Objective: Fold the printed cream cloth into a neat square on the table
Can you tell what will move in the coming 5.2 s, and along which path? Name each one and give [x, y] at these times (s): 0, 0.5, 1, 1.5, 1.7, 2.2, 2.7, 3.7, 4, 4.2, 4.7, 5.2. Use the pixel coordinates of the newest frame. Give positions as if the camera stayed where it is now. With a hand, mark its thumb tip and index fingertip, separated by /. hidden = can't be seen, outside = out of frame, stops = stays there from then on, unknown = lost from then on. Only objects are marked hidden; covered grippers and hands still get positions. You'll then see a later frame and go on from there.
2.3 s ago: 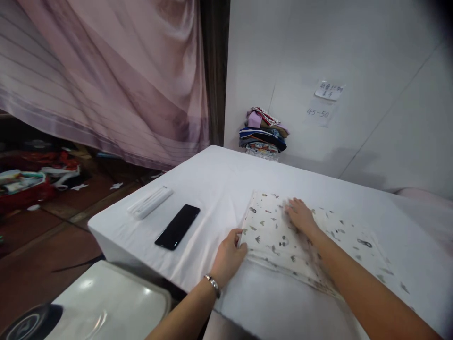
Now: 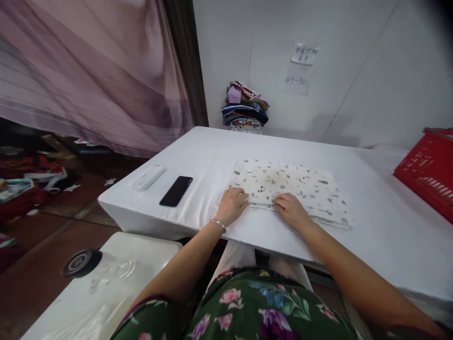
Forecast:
printed cream cloth: [288, 191] [289, 191] [287, 190] [287, 189] [287, 189] [287, 189] [287, 189] [285, 186] [285, 186] [286, 185] [279, 185] [278, 185]
left hand: [247, 201]/[247, 197] [248, 201]/[252, 197] [257, 202]/[257, 200] [258, 202]/[261, 202] [256, 204]/[259, 205] [259, 201]/[259, 200] [260, 204]/[263, 196] [255, 198]/[263, 197] [254, 199]/[261, 198] stops
right hand: [276, 204]/[271, 203] [281, 205]/[275, 206] [279, 208]/[275, 205] [282, 206]/[276, 204] [282, 209]/[276, 211] [281, 208]/[275, 205] [284, 205]/[277, 196] [306, 208]/[294, 200] [306, 211]/[293, 203] [300, 210]/[289, 200] [280, 184]/[277, 176] [265, 171]/[263, 165]

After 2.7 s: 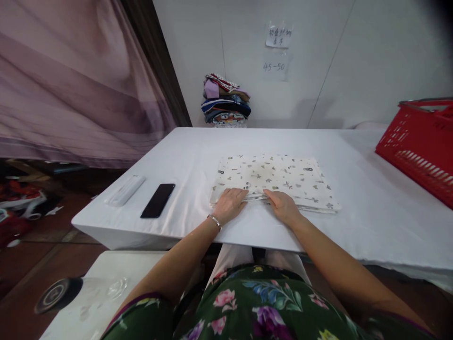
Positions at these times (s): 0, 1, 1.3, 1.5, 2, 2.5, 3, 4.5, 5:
printed cream cloth: [271, 183] [270, 180] [270, 180] [270, 179] [264, 179] [264, 179] [264, 177] [264, 176] [268, 176]
left hand: [246, 202]/[248, 193] [240, 197]/[249, 194] [239, 198]/[247, 196] [240, 198]/[247, 196] [239, 196]/[245, 194] [238, 196]/[244, 194] [230, 193]/[239, 191] [226, 192]/[233, 188] [243, 195]/[249, 189]
right hand: [270, 199]/[263, 191] [293, 199]/[280, 193] [293, 202]/[280, 196] [286, 203]/[275, 193] [265, 179]/[262, 170] [249, 167]/[248, 160] [228, 164]/[226, 158] [309, 163]/[309, 160] [301, 204]/[294, 196]

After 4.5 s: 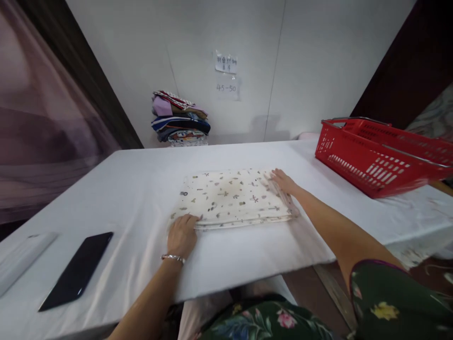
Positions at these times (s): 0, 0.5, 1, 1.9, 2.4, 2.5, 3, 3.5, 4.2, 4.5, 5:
left hand: [190, 228]/[199, 220] [211, 227]/[217, 218] [234, 223]/[236, 218] [233, 216]/[239, 211] [235, 220]/[243, 214] [238, 219]/[247, 211] [252, 220]/[257, 221] [260, 217]/[258, 219] [260, 215]/[261, 218] [263, 222]/[262, 222] [262, 220]/[260, 223]
right hand: [271, 177]/[270, 173] [271, 222]/[263, 214] [278, 218]/[270, 213] [285, 210]/[276, 204] [285, 212]/[275, 207] [284, 210]/[275, 204] [284, 206]/[278, 202] [283, 208]/[278, 209] [283, 217]/[279, 216] [287, 217]/[282, 217] [288, 221]/[284, 222]

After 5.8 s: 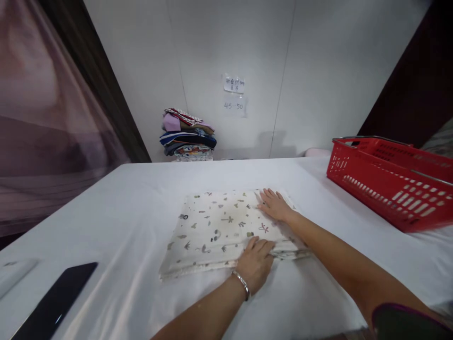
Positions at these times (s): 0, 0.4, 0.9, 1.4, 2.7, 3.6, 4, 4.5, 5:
left hand: [271, 260]/[271, 263] [272, 259]/[270, 262] [272, 260]/[271, 262] [270, 260]/[272, 259] [271, 256]/[272, 255] [161, 283]/[176, 266] [177, 261]/[183, 247] [210, 248]/[202, 231] [209, 245]/[203, 231]
right hand: [259, 206]/[261, 195] [247, 203]/[248, 192] [241, 207]/[239, 196] [269, 203]/[271, 194] [306, 248]/[293, 238] [308, 251]/[294, 242] [295, 247]/[287, 227] [274, 234]/[274, 221] [278, 227]/[279, 215]

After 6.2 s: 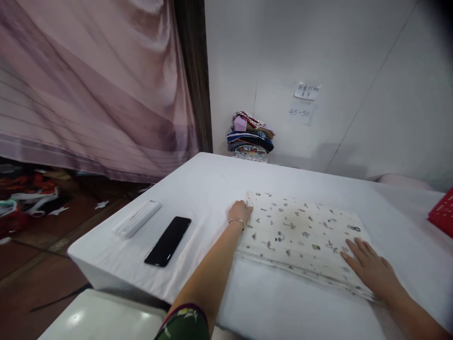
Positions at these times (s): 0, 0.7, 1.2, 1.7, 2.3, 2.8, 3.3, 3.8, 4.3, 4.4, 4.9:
printed cream cloth: [302, 235] [293, 233] [292, 233] [288, 231] [298, 233] [296, 231] [304, 232] [301, 232] [304, 233] stops
left hand: [251, 206]/[246, 209] [249, 205]/[243, 205] [252, 202]/[242, 202] [247, 201]/[240, 203] [266, 205]/[258, 202] [395, 296]/[384, 277] [376, 260]/[373, 264] [378, 269]/[379, 268] [381, 281]/[381, 279] [383, 285]/[383, 282] [395, 292]/[389, 277]
right hand: [352, 262]/[342, 251] [352, 248]/[354, 237] [376, 243]/[374, 243] [360, 245]/[367, 248] [382, 267]/[378, 270] [411, 280]/[397, 269] [396, 281]/[387, 277] [383, 282]/[379, 267] [397, 282]/[392, 272] [398, 283]/[393, 272] [402, 285]/[397, 272]

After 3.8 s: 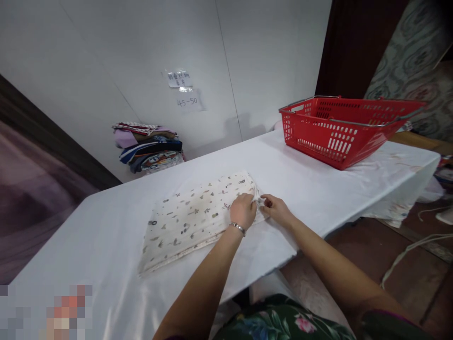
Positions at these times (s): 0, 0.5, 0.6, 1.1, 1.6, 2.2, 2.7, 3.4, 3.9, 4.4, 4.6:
left hand: [253, 204]/[255, 202] [257, 209]/[259, 207] [259, 211]/[261, 208] [264, 211]/[262, 203] [256, 204]/[255, 204] [262, 210]/[260, 203] [259, 206]/[257, 201] [258, 204]/[257, 201] [260, 206]/[260, 203] [238, 186]/[239, 182] [251, 198]/[253, 195]

